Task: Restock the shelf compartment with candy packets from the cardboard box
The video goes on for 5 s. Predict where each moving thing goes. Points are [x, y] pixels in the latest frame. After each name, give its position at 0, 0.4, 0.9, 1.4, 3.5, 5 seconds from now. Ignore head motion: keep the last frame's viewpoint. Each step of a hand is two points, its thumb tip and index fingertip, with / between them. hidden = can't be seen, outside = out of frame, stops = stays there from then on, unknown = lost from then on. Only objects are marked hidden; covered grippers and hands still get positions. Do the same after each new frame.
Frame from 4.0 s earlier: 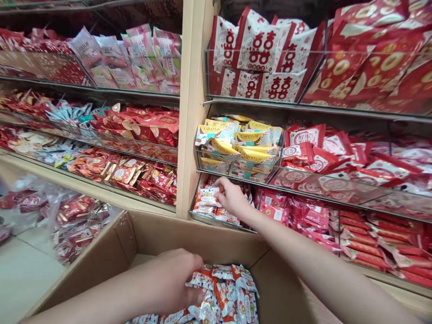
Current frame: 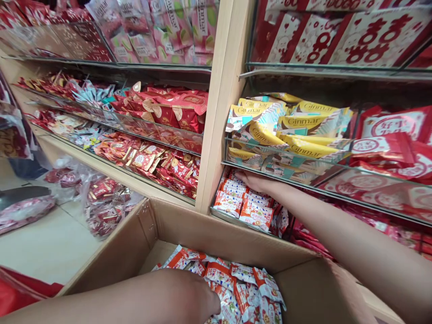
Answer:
left hand: outside outside outside/[206, 310] [202, 297]/[204, 281] [235, 305]/[239, 310] unknown
right hand: [236, 172]/[240, 157] [253, 272]/[236, 264] [226, 315]/[212, 267] [231, 304]/[215, 290] unknown

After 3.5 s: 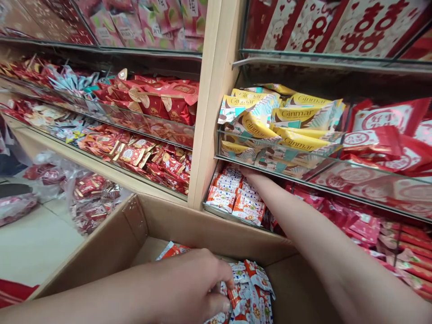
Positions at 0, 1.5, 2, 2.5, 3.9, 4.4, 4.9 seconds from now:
white and orange candy packet: hidden hidden hidden [207, 300] [250, 200] hidden hidden
white and orange candy packet: hidden hidden hidden hidden [214, 227] [226, 251] [227, 245]

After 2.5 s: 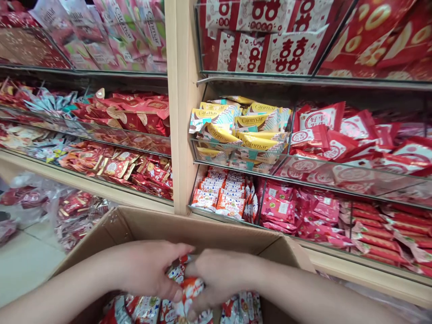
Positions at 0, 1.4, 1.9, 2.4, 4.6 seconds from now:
white and orange candy packet: [191, 293] [223, 199] hidden hidden hidden
white and orange candy packet: hidden [191, 227] [203, 246] [204, 241] hidden
right hand: [193, 323]/[192, 294] [225, 197]/[231, 203] unknown

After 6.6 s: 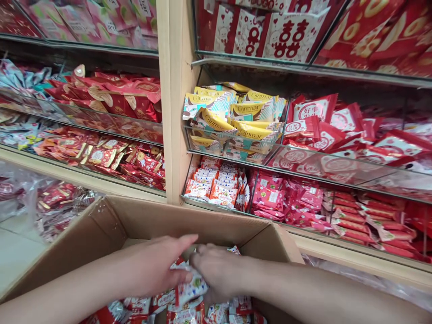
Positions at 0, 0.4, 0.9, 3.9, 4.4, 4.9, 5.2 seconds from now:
white and orange candy packet: [190, 283] [196, 230] [201, 227] hidden hidden hidden hidden
white and orange candy packet: hidden hidden hidden hidden hidden [206, 235] [197, 218]
right hand: [210, 310]/[197, 273] [204, 235]/[200, 216] [204, 230]/[207, 219] outside/[218, 315] outside [209, 323]/outside [197, 236]/[191, 228]

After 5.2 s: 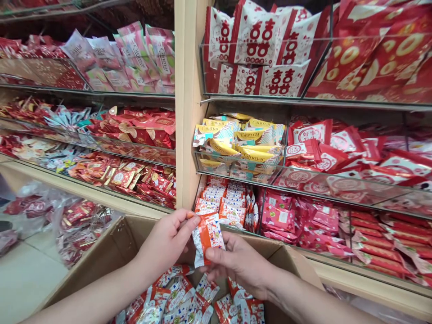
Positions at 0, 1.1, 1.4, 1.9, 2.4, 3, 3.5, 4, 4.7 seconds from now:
white and orange candy packet: [208, 239] [206, 225] [213, 227] [228, 191] hidden hidden hidden hidden hidden
left hand: [202, 218]/[201, 227] [209, 230]/[218, 213] [212, 224]/[215, 228] [222, 263]/[226, 254] [221, 295]/[232, 298] outside unknown
right hand: [208, 258]/[202, 250] [224, 241]/[221, 225] [220, 236]/[219, 236] [231, 191]/[235, 195] unknown

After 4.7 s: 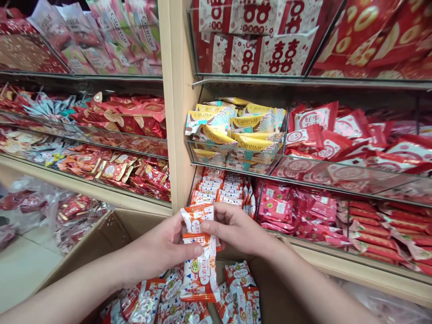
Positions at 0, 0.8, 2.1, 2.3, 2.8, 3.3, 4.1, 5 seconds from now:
white and orange candy packet: [200, 221] [212, 237] [215, 178] [215, 175] hidden hidden hidden hidden
white and orange candy packet: [200, 267] [165, 277] [184, 290] [182, 288] [183, 253] [208, 232] [215, 177] hidden
left hand: [208, 248]/[212, 212] [205, 224]/[208, 239] [211, 242]/[207, 259] [209, 241]/[206, 256] [196, 209]/[200, 213] [212, 237]/[212, 219] [210, 278]/[219, 274] outside

